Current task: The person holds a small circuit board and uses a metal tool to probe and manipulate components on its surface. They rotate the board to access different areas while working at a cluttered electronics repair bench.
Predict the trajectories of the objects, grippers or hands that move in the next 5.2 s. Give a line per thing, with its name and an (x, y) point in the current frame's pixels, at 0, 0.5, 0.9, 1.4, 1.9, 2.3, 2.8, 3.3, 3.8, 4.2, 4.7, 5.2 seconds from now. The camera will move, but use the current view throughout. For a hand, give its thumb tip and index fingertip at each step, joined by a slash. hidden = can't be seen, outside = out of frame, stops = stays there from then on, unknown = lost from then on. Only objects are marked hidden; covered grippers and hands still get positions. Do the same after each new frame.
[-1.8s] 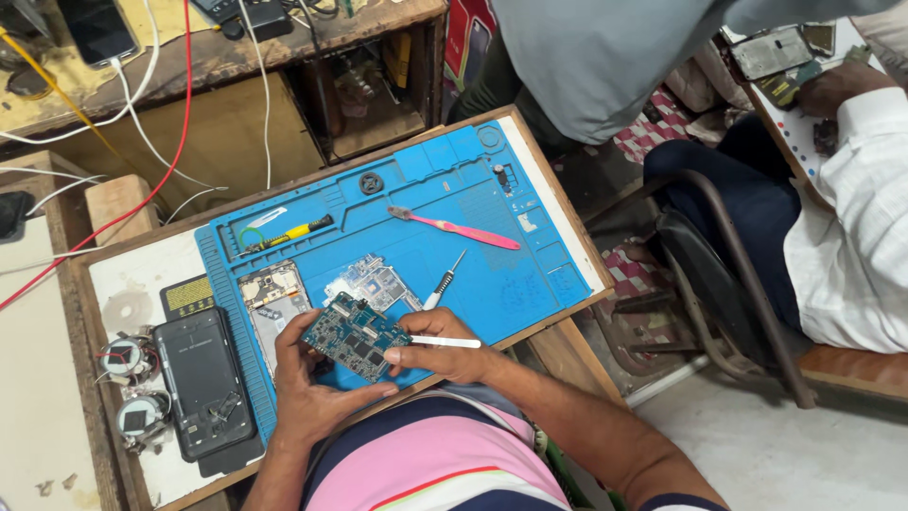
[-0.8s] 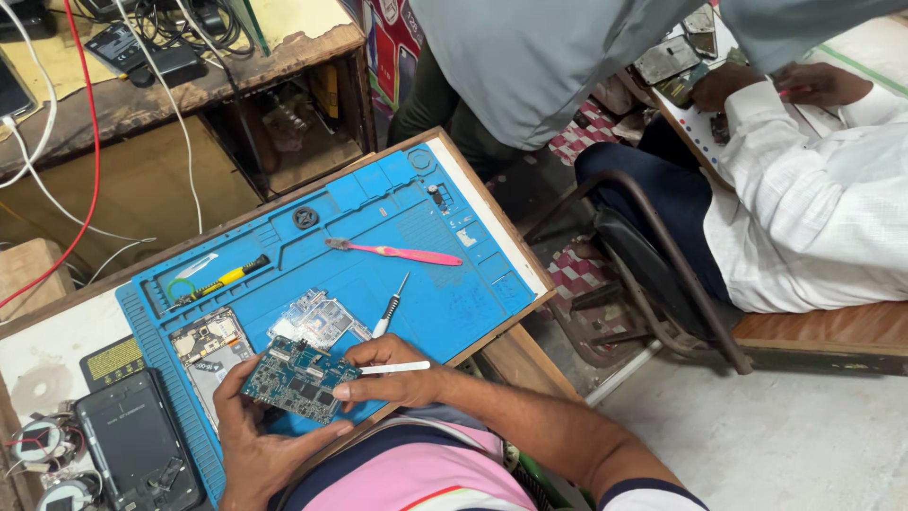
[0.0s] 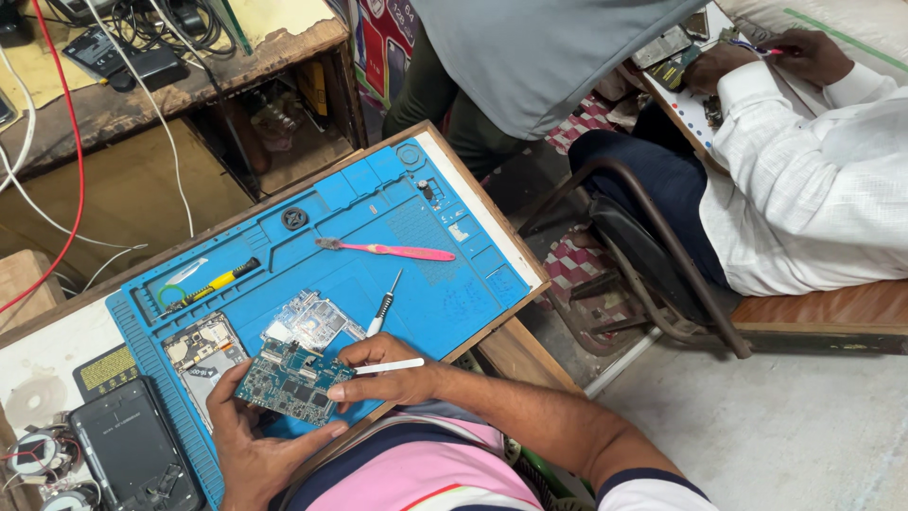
dark teal circuit board: (295, 380) (294, 380) (291, 381) (292, 374) (295, 373) (299, 370) (312, 370) (289, 368) (302, 358) stops
metal tweezers: (386, 366) (385, 366) (384, 366) (385, 364) (388, 363) (392, 363) (396, 353) (391, 360) (397, 353) stops
left hand: (337, 428)/(250, 365) (336, 424)/(250, 365) (337, 425)/(243, 364) (331, 422)/(239, 365) (336, 424)/(235, 369) (338, 426)/(240, 367) (342, 431)/(253, 356) (332, 413)/(229, 366) (338, 416)/(233, 357) (336, 416)/(239, 357) (339, 420)/(236, 361) (343, 418)/(234, 369)
right hand: (335, 396)/(340, 399) (335, 394)/(341, 398) (335, 392)/(346, 397) (334, 389)/(343, 394) (335, 387)/(336, 392) (341, 387)/(339, 390) (352, 365)/(348, 370) (347, 374)/(345, 381) (348, 367)/(348, 378) stops

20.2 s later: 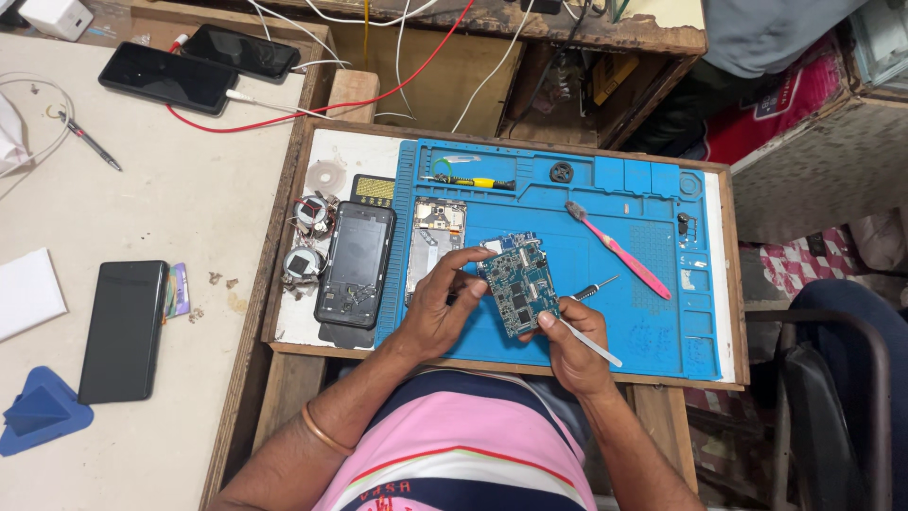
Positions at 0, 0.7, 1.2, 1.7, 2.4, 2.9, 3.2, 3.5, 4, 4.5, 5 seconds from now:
left hand: (482, 286)/(486, 253) (482, 284)/(487, 260) (510, 345)/(490, 249) (513, 348)/(485, 249) (509, 346)/(480, 251) (510, 349)/(475, 256) stops

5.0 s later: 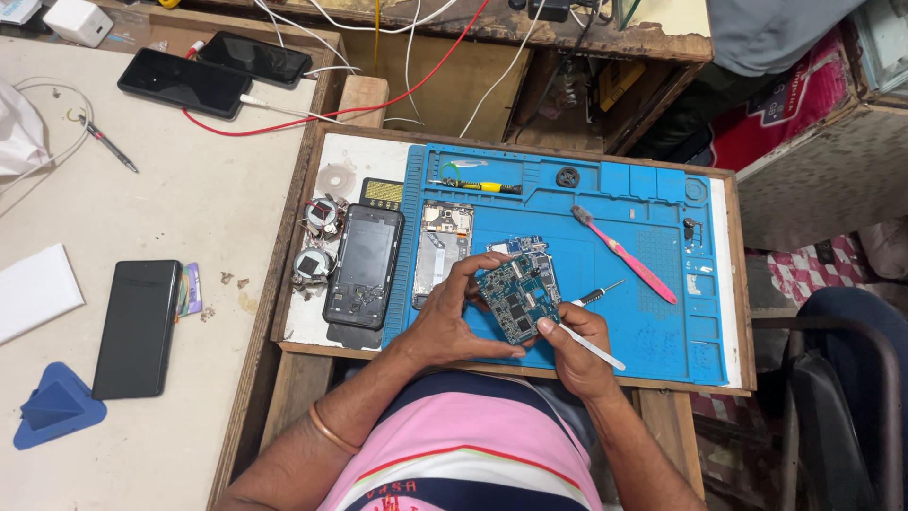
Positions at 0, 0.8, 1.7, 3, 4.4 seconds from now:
dark teal circuit board: (518, 298) (518, 298) (517, 300) (485, 301) (530, 305)
metal tweezers: (590, 345) (589, 346) (572, 352) (522, 360) (593, 343)
left hand: (516, 357)/(498, 261) (516, 359)/(497, 259) (492, 290)/(497, 267) (511, 332)/(492, 262) (528, 352)/(499, 285)
right hand: (542, 323)/(533, 324) (544, 322)/(535, 324) (529, 327)/(537, 309) (485, 355)/(502, 324) (561, 309)/(546, 306)

